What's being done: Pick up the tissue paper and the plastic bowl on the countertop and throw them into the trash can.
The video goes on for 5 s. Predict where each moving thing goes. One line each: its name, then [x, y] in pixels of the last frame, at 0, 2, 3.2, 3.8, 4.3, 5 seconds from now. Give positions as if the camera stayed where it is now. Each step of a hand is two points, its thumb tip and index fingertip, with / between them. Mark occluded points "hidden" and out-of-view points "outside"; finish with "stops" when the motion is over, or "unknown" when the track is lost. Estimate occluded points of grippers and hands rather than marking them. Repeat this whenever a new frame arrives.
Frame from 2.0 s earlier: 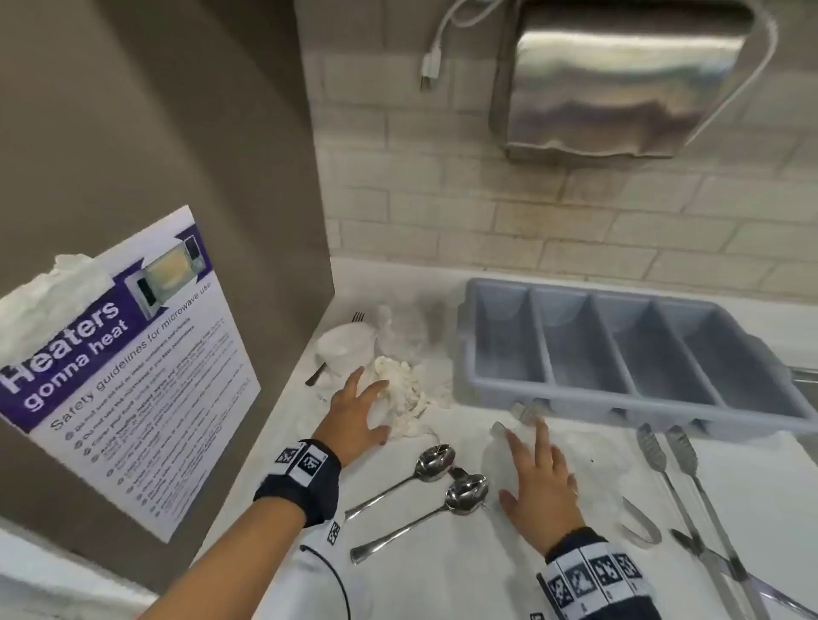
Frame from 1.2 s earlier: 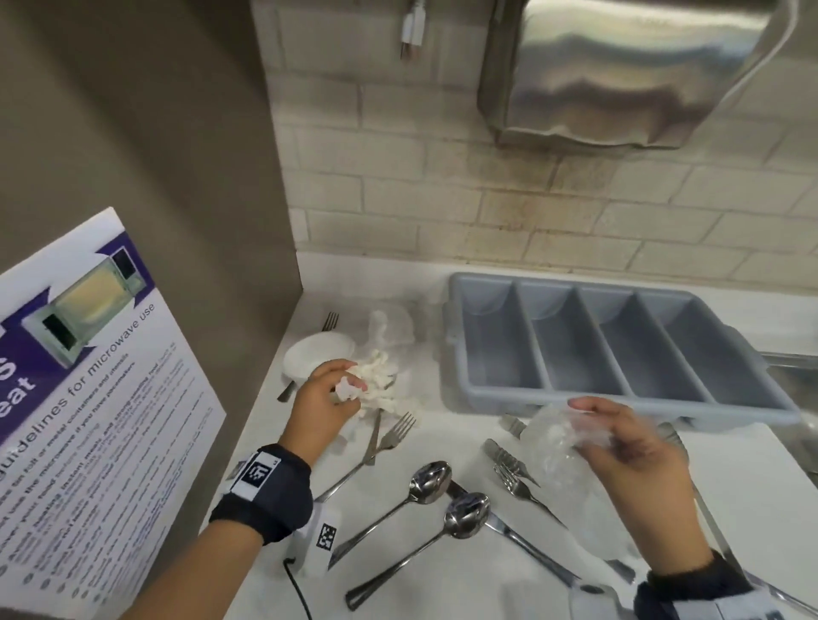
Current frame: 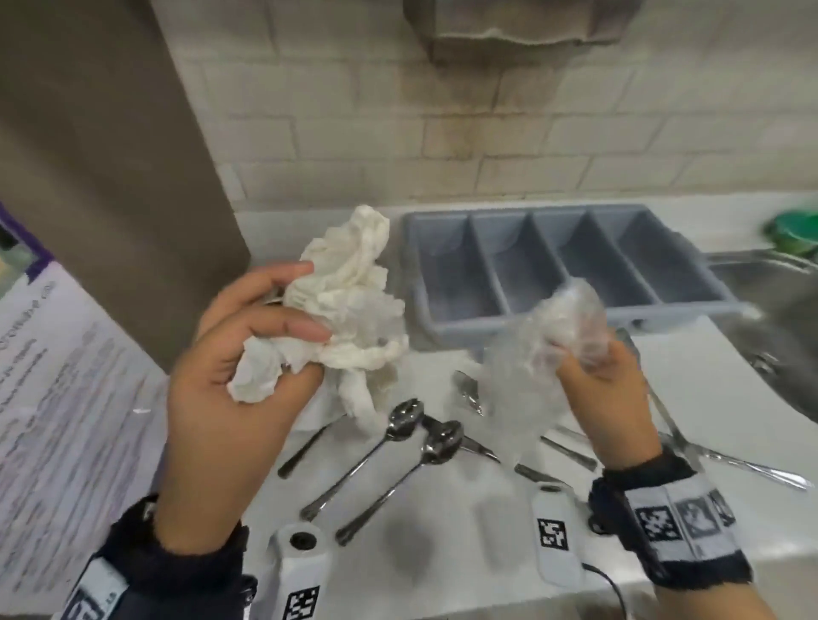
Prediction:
crumpled white tissue: [337, 313] outside hidden hidden hidden hidden
large clear plastic wrapper: [539, 358] outside hidden hidden hidden hidden
white plastic bowl: [278, 320] [278, 320] [278, 320] [284, 326] [240, 317] [264, 391]
small clear plastic wrapper: [341, 286] [341, 286] [341, 286] [341, 286] [383, 220] [314, 288]

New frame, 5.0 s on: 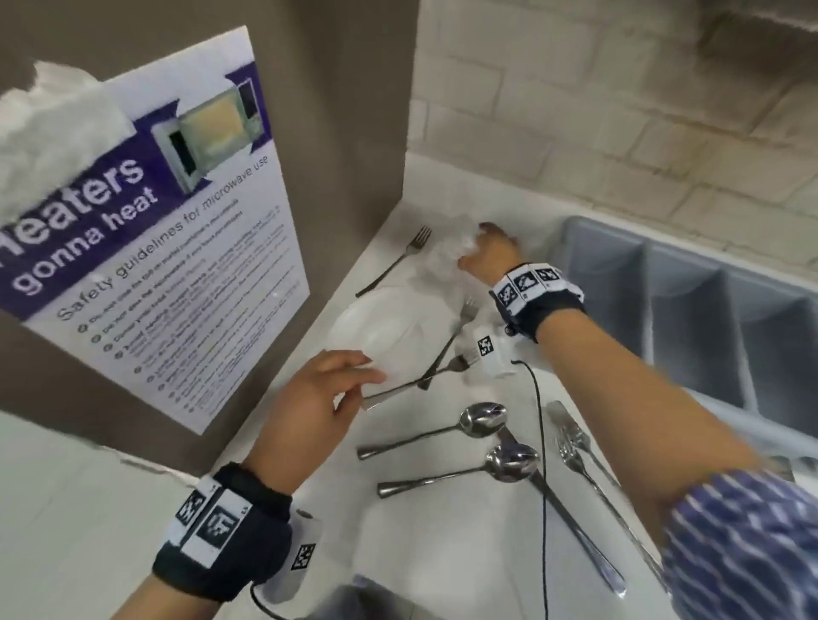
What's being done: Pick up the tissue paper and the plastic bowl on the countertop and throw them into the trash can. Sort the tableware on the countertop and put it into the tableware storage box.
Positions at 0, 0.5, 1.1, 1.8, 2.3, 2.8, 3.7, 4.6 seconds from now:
white plastic bowl: [374, 329] [397, 298] outside outside outside outside hidden hidden
small clear plastic wrapper: [450, 253] [459, 253] outside outside outside outside hidden hidden
metal tongs: [591, 450] [591, 450] [591, 450] [591, 450] [591, 450] [591, 450] [591, 450] [721, 316]
metal spoon: [463, 472] [463, 472] [463, 472] [463, 472] [463, 472] [463, 472] [463, 472] [503, 427]
left hand: [358, 387]/[385, 380] [363, 353]/[393, 348] outside outside unknown
right hand: [460, 257]/[471, 242] [476, 259]/[480, 242] outside outside unknown

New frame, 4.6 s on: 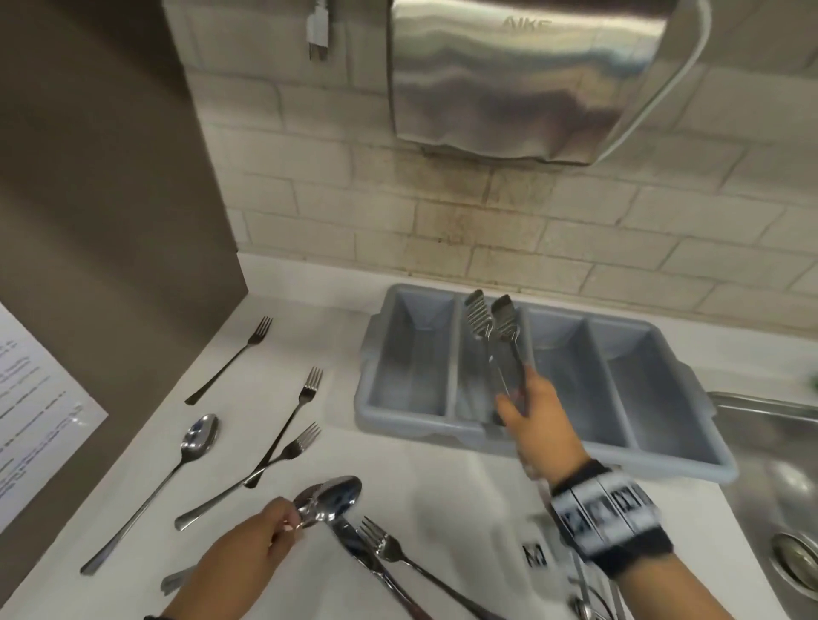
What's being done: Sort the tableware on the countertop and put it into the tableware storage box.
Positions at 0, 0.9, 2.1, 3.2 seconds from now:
metal tongs: [500, 352] [483, 368] stops
metal tongs: [591, 582] [592, 554] [496, 355] [489, 368]
metal spoon: [313, 510] [418, 357] [415, 370] [415, 370]
metal table knife: [377, 566] [377, 566] [345, 607] [348, 469]
left hand: [297, 532]/[310, 523] [412, 377]/[416, 372] outside [307, 519]/[317, 505]
right hand: [494, 397]/[509, 373] [575, 571]/[598, 537] [492, 372]/[499, 378] [454, 570]/[453, 571]

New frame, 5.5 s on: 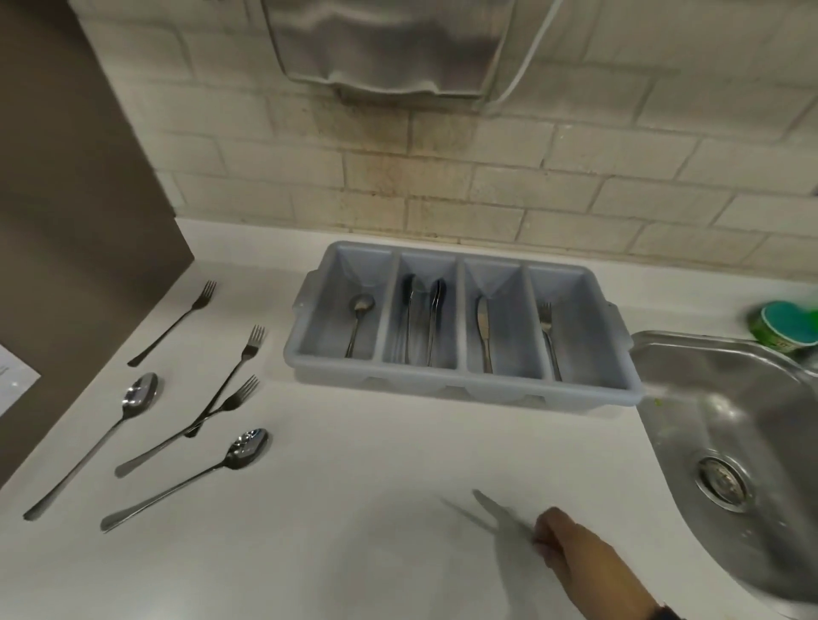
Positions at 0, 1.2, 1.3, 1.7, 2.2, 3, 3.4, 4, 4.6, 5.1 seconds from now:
metal spoon: [192, 479] [192, 479] [192, 479] [180, 472] [266, 466] [340, 312] [349, 319] stops
metal fork: [188, 428] [188, 428] [188, 428] [201, 416] [209, 420] [129, 398] [55, 419] [128, 360] [572, 321] [587, 352]
metal fork: [227, 380] [227, 380] [227, 380] [227, 380] [227, 380] [227, 380] [217, 394] [257, 404] [621, 416] [645, 364]

